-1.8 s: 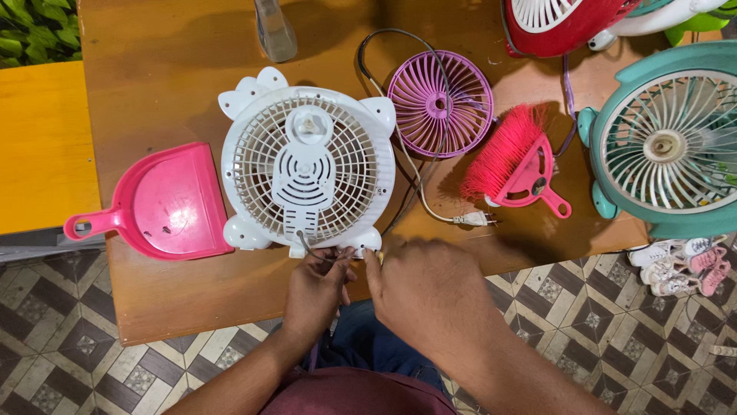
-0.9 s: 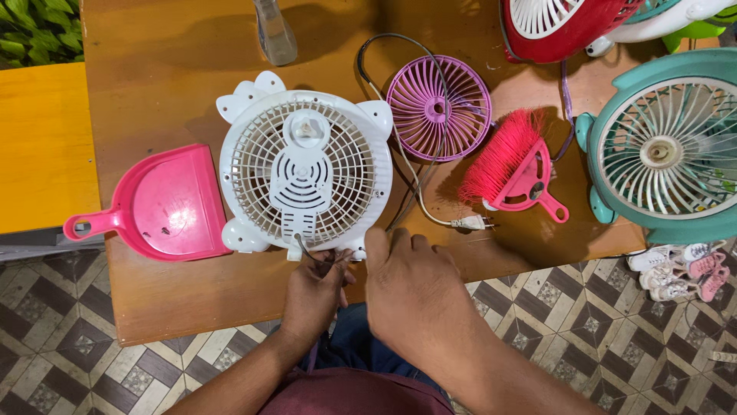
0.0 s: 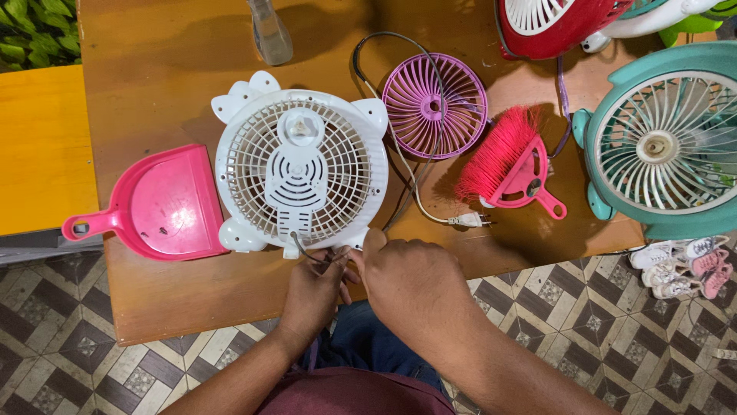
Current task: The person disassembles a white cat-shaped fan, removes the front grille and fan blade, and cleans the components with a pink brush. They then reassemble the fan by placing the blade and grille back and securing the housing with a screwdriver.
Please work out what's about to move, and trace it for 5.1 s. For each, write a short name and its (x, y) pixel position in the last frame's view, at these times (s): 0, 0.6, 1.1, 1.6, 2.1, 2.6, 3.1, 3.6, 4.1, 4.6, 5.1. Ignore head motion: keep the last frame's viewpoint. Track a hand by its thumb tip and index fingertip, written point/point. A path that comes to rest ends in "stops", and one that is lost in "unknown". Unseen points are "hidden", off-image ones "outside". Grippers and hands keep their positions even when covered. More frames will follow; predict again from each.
yellow and black screwdriver: hidden (380, 236) (402, 205) (411, 189) (440, 180) (442, 197) (438, 201) (417, 201) (396, 245) (395, 255) (392, 257)
small metal screw: hidden hidden hidden hidden hidden hidden hidden hidden (268, 251) (288, 254) (285, 257)
left hand: (346, 255)/(353, 260) (347, 267)/(349, 277) (269, 263)/(271, 273) (309, 262)/(313, 273) (146, 245)/(135, 237) (167, 228)/(157, 234) (166, 233)/(160, 236) (154, 233)/(149, 227) (263, 276)/(257, 251) (272, 261)/(277, 237) (265, 264)/(274, 239)
right hand: (356, 264)/(389, 263) (364, 238)/(394, 233) (386, 205)/(417, 204) (395, 192)/(420, 178) (433, 172)/(444, 191) (440, 190)/(447, 212) (435, 191)/(430, 207) (415, 194)/(408, 212) (407, 237)/(398, 250) (398, 249)/(393, 263) (397, 252)/(391, 264)

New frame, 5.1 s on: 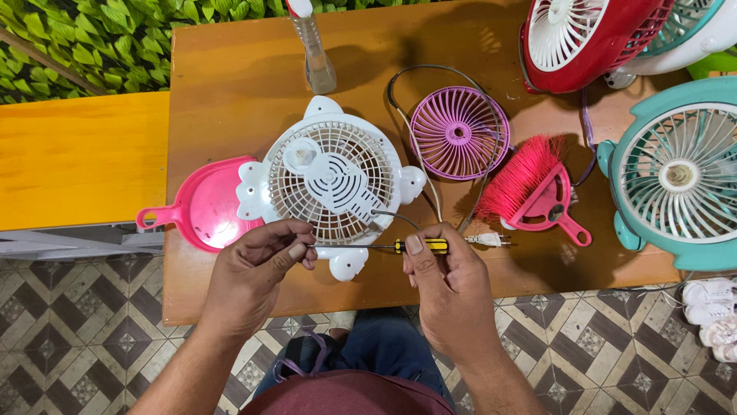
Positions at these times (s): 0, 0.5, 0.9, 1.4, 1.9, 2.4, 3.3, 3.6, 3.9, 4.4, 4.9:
yellow and black screwdriver: (407, 247) (399, 259) (399, 281) (401, 287) (360, 270) (353, 264) (351, 264) (351, 266) hidden hidden hidden
small metal screw: (314, 244) (319, 253) (333, 270) (350, 285) hidden hidden hidden hidden hidden hidden hidden
left hand: (297, 248)/(306, 228) (309, 256)/(316, 243) (320, 272)/(329, 264) (343, 293)/(345, 282) (339, 279)/(351, 260) (339, 276)/(339, 274) (338, 274)/(344, 259) (330, 274)/(332, 266) (334, 265)/(340, 270) (336, 267)/(339, 268) (340, 268)/(340, 275)
right hand: (410, 241)/(405, 254) (401, 260)/(404, 255) (402, 285)/(396, 277) (403, 290)/(402, 286) (352, 281)/(365, 263) (344, 276)/(361, 267) (342, 276)/(357, 269) (343, 274)/(360, 270) (339, 268)/(364, 271) (348, 267)/(371, 258) (362, 272)/(368, 254)

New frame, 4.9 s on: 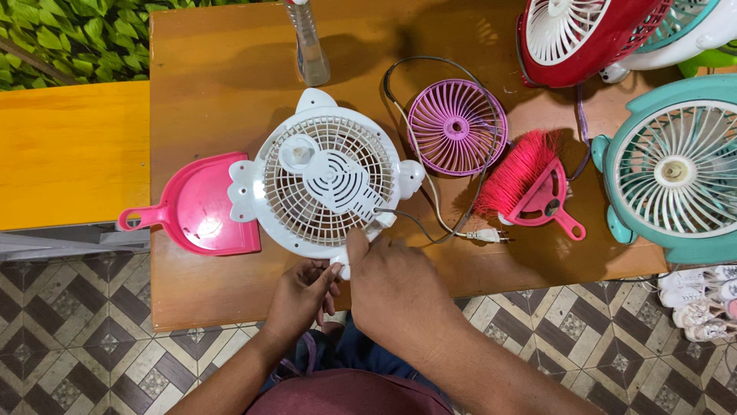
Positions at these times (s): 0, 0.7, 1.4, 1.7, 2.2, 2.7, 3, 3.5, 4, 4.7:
yellow and black screwdriver: hidden hidden hidden hidden hidden hidden hidden hidden (376, 247) (353, 182)
left hand: (335, 269)/(335, 276) (338, 268)/(337, 277) (340, 268)/(339, 276) (339, 267)/(339, 272) (341, 267)/(340, 273) (337, 267)/(339, 269) (307, 329)/(301, 300) (250, 333)/(264, 308) (182, 238)/(175, 227) (190, 240)/(189, 234)
right hand: (362, 278)/(369, 258) (360, 281)/(362, 261) (345, 276)/(366, 268) (339, 268)/(365, 264) (339, 275)/(359, 259) (330, 268)/(359, 260) (333, 261)/(361, 258) (332, 261)/(353, 256) (354, 232)/(364, 242) (335, 224)/(361, 143)

